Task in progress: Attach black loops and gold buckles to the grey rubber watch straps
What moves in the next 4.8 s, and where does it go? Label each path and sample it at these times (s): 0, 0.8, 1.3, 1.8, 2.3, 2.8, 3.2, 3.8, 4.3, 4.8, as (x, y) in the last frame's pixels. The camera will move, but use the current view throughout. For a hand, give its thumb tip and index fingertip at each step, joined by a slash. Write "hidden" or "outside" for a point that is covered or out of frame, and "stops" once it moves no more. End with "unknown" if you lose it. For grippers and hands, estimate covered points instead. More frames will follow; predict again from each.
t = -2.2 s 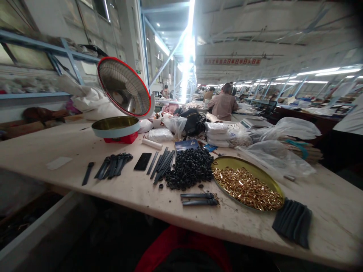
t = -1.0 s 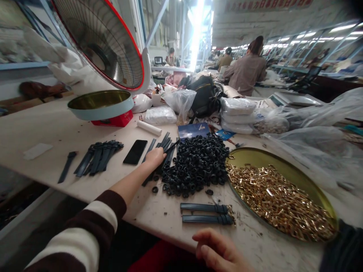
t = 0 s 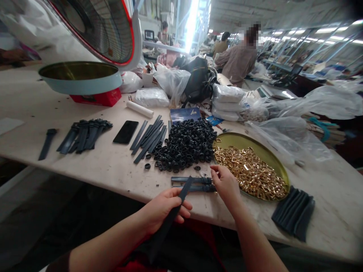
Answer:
grey rubber watch strap: (172, 217) (183, 186) (185, 206) (196, 190) (192, 183) (188, 201) (181, 202) (185, 205) (191, 200) (192, 213)
black keeper loop: (214, 168) (196, 179) (194, 202) (203, 186) hidden hidden hidden hidden hidden hidden
gold buckle: hidden hidden hidden hidden (229, 170) (195, 212) (189, 211) (190, 202) (187, 201) (186, 214)
left hand: (185, 202)/(189, 197) (181, 185)/(185, 195) (183, 208)/(182, 217) (194, 193)/(194, 196) (195, 185)/(192, 191) (190, 210)/(191, 211) (187, 211)/(186, 212) (190, 206)/(187, 214) (192, 204)/(189, 213) (193, 222)/(184, 231)
right hand: (214, 171)/(211, 168) (200, 175)/(196, 172) (194, 202)/(192, 198) (210, 183)/(206, 187) (226, 169)/(228, 174) (193, 200)/(194, 211) (192, 214)/(189, 216) (194, 199)/(194, 201) (197, 197)/(192, 202) (192, 215)/(193, 217)

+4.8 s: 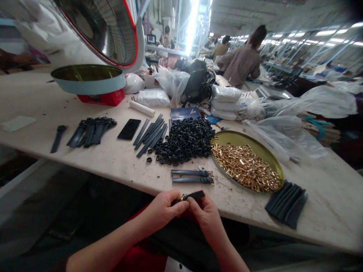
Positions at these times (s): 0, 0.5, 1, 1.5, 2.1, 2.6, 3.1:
grey rubber watch strap: (188, 197) (185, 189) (182, 167) (185, 178) (185, 192) (185, 189) (187, 189)
gold buckle: (184, 198) (181, 189) hidden hidden (182, 188) hidden hidden
black keeper loop: hidden hidden (201, 146) (188, 178) (186, 192) hidden hidden
left hand: (189, 203)/(181, 212) (185, 192)/(187, 188) (184, 166)/(184, 173) (187, 182)/(187, 189) (185, 191)/(180, 186) (188, 192)/(187, 192) (189, 195)/(192, 189)
right hand: (188, 198)/(190, 201) (196, 183)/(188, 190) (200, 148)/(200, 147) (190, 175)/(188, 180) (189, 190)/(185, 189) (192, 181)/(194, 186) (189, 188)/(189, 192)

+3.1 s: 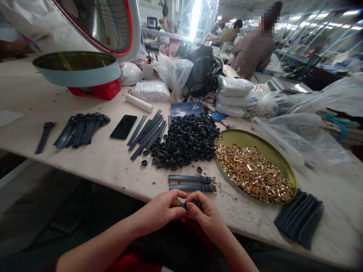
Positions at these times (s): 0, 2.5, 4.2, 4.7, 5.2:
grey rubber watch strap: (184, 204) (208, 222) (60, 120) hidden hidden
bunch of buckled grey straps: (191, 183) (191, 183) (57, 124) hidden hidden
left hand: (187, 212)/(191, 202) (203, 224)/(199, 232) (75, 126)/(74, 116) (168, 120)/(167, 113) (207, 116)/(206, 117)

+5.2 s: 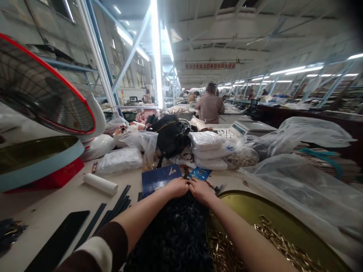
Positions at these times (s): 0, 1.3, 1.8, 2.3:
pile of black loops: (173, 234) (162, 271) (185, 212) outside
left hand: (190, 186)/(190, 184) (185, 222)/(186, 207) (195, 178)/(190, 175) (199, 208)/(196, 204)
right hand: (190, 184)/(187, 182) outside/(196, 251) unknown

